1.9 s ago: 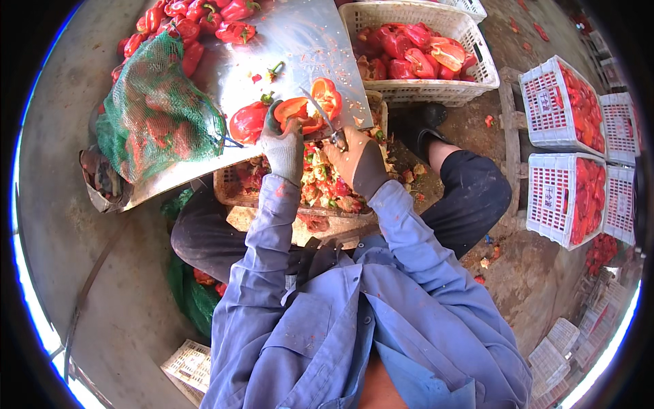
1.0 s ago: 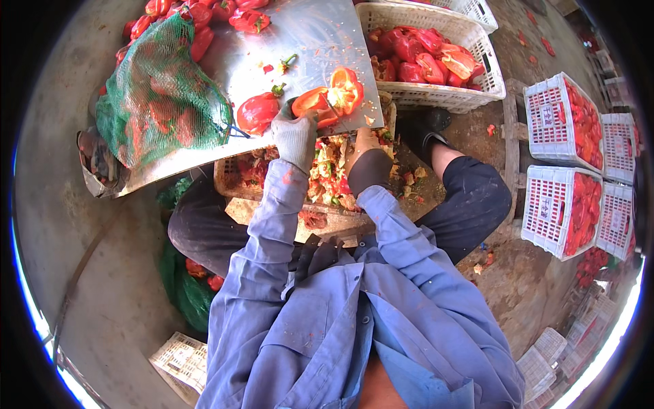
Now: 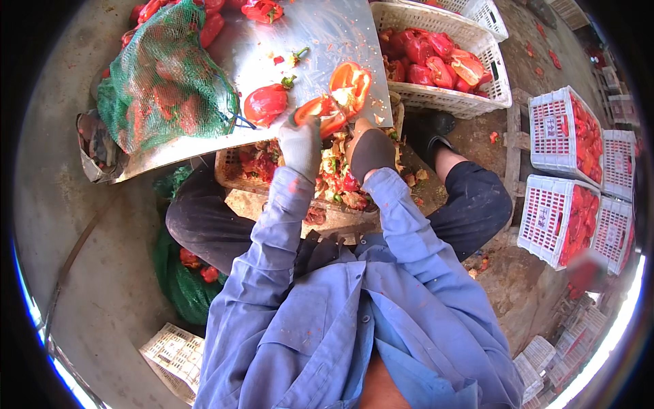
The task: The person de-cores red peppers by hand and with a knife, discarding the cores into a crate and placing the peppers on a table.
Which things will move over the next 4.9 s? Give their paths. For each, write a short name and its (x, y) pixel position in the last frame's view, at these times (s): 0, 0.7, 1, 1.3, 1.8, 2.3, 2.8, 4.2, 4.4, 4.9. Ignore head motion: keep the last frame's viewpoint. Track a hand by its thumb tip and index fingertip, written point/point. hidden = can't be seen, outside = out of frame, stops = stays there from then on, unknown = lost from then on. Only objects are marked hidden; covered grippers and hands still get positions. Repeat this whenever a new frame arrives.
curved knife: (341, 113) (360, 109) (377, 106) (431, 108) (506, 66) (358, 75) (383, 111) (370, 140) (370, 127) (368, 92)
red pepper half: (319, 115) (304, 129) (342, 158) (386, 133) (465, 71) (443, 71) (443, 71) hidden hidden hidden
red pepper half: (349, 87) (349, 87) (349, 87) (349, 87) (364, 82) (358, 102) (354, 125) (342, 147) (335, 147) (329, 107)
left hand: (312, 117)/(313, 110) (301, 140)/(287, 115) (331, 161)/(326, 132) (322, 125)/(312, 93) (358, 97)/(341, 68) (351, 115)/(344, 78) (345, 127)/(328, 103) (334, 154)/(337, 145) (330, 156)/(319, 137) (281, 127)/(262, 98)
right hand: (353, 140)/(360, 136) (347, 139)/(348, 148) (360, 144)/(361, 143) (411, 136)/(406, 133) (480, 76)/(482, 86) (359, 106)/(374, 108) (364, 128)/(371, 126) (357, 149)/(366, 139) (367, 134)/(360, 137) (345, 109)/(345, 94)

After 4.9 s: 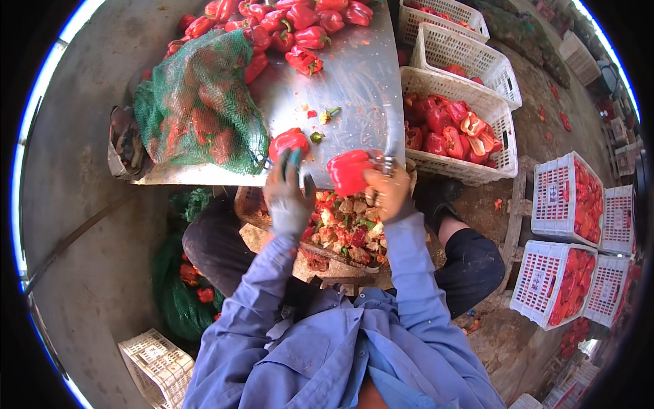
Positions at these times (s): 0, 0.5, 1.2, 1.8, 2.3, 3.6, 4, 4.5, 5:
curved knife: (388, 158) (492, 123) (388, 169) (390, 172) (395, 162) (499, 139) (471, 162) (459, 171) (416, 162)
red pepper half: (354, 171) (460, 139) hidden hidden hidden hidden hidden hidden hidden
split red pepper: (288, 145) (300, 140) (349, 181) (358, 179) (364, 189) (472, 146) stops
red bell pepper: (304, 61) (304, 61) (304, 61) (304, 61) (304, 61) (304, 61) (304, 61) (303, 67) (327, 124)
left hand: (307, 178)/(295, 149) (292, 138)/(293, 129) (330, 184)/(347, 175) (350, 207)/(351, 182) (344, 197)/(342, 163) (351, 165)/(357, 139) (339, 178)/(348, 146) (306, 51)/(286, 53) (320, 134)/(318, 106)
right hand: (366, 172)/(368, 157) (474, 143)/(481, 141) (366, 178)/(371, 179) (373, 176)/(377, 180) (405, 160)/(380, 168) (484, 148)/(484, 148) (457, 179)/(458, 176) (442, 187)/(447, 183) (406, 188)/(412, 178)

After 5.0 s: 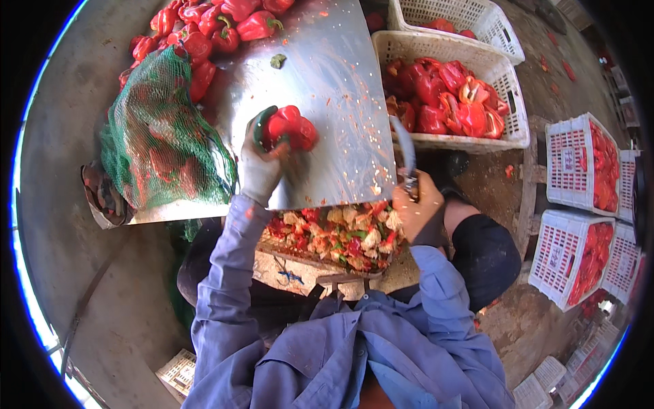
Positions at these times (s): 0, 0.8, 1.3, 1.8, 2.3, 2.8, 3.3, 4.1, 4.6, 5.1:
curved knife: (407, 154) (323, 167) (318, 163) (330, 182) (342, 203) (337, 205) (278, 135) (413, 159) (419, 164) (431, 175)
red bell pepper: (290, 129) (311, 160) (294, 173) (288, 184) (280, 200) (300, 217) (256, 188) (322, 157) hidden hidden
small red pepper piece: hidden hidden (278, 218) (278, 218) (278, 218) (278, 218) (293, 180) (409, 263) (414, 244) (413, 287)
left hand: (284, 143)/(274, 111) (305, 184)/(288, 148) (295, 187)/(281, 160) (287, 195)/(275, 174) (283, 215)/(276, 191) (295, 227)/(299, 214) (259, 191)/(239, 173) (295, 151)/(314, 128) (363, 207)/(365, 199) (371, 215)/(363, 195)
right hand: (398, 189)/(404, 173) (332, 187)/(340, 179) (321, 188)/(330, 186) (321, 192)/(331, 182) (329, 219)/(342, 214) (327, 222)/(335, 214) (310, 148)/(311, 139) (401, 214)/(386, 195) (392, 207)/(392, 197) (406, 207)/(411, 205)

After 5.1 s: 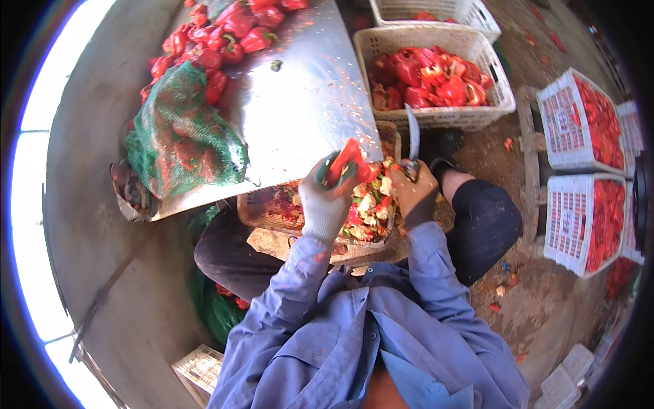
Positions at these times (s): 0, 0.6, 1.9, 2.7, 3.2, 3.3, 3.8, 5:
curved knife: (413, 139) (394, 182) (185, 103) (225, 72) (351, 39) (349, 52) (339, 93) (129, 37)
green mesh bag: (184, 136) (184, 136) (181, 141) (189, 132) (211, 119) (208, 123) (212, 120) (164, 108)
left hand: (354, 168)/(347, 154) (288, 146)/(276, 121) (172, 182)/(165, 182) (177, 175)/(179, 172) (189, 160)/(198, 163) (173, 162)/(182, 164) (160, 143)/(161, 142) (164, 154)/(141, 159)
right hand: (395, 171)/(400, 169) (387, 203)/(391, 197) (198, 127)/(201, 119) (229, 103)/(234, 98) (341, 79)/(346, 73) (343, 91)/(348, 85) (333, 129)/(341, 125) (147, 71)/(148, 69)

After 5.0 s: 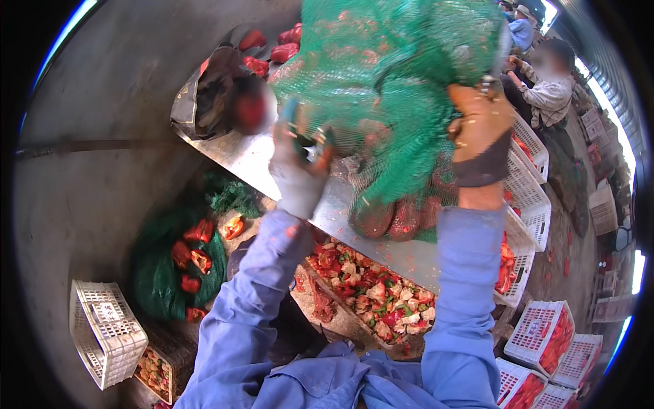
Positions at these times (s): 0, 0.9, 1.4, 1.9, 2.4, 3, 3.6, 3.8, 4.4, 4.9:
curved knife: (499, 58) (464, 192) (435, 253) hidden hidden hidden hidden hidden hidden hidden
green mesh bag: (388, 107) (443, 147) (414, 192) (475, 252) (442, 149) (427, 146) (429, 147) (475, 129) (439, 130) (461, 148)
left hand: (334, 138)/(308, 107) (418, 247)/(423, 193) (398, 258)/(398, 234) (430, 322)/(448, 296) (397, 210)/(361, 166) (412, 188)/(390, 144) (389, 133)/(388, 91) (376, 150)/(371, 112) (401, 88)/(407, 81) (455, 176)/(461, 127)
right hand: (457, 89)/(455, 87) (480, 178)/(479, 178) (406, 290)/(440, 258) (462, 265)/(465, 243) (510, 52)/(507, 38) (501, 82)/(498, 66) (479, 89)/(470, 73) (392, 77)/(376, 66) (431, 163)/(432, 143) (440, 127)/(438, 127)

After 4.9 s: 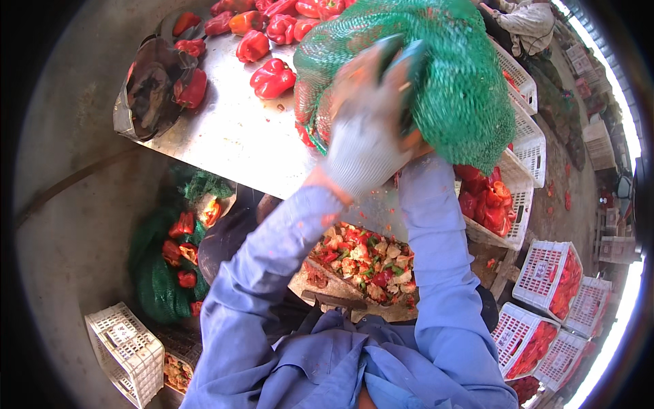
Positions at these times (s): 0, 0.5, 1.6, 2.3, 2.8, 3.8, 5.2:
green mesh bag: (419, 77) (419, 48) (431, 36) (437, 30) (510, 89) (455, 290) hidden
left hand: (413, 113)/(405, 48) (342, 139)/(327, 119) (387, 206)/(370, 170) (349, 141)/(336, 113) (364, 181)/(350, 146) (415, 306)/(427, 289) (158, 285)/(147, 276)
right hand: (390, 57)/(390, 59) outside outside unknown

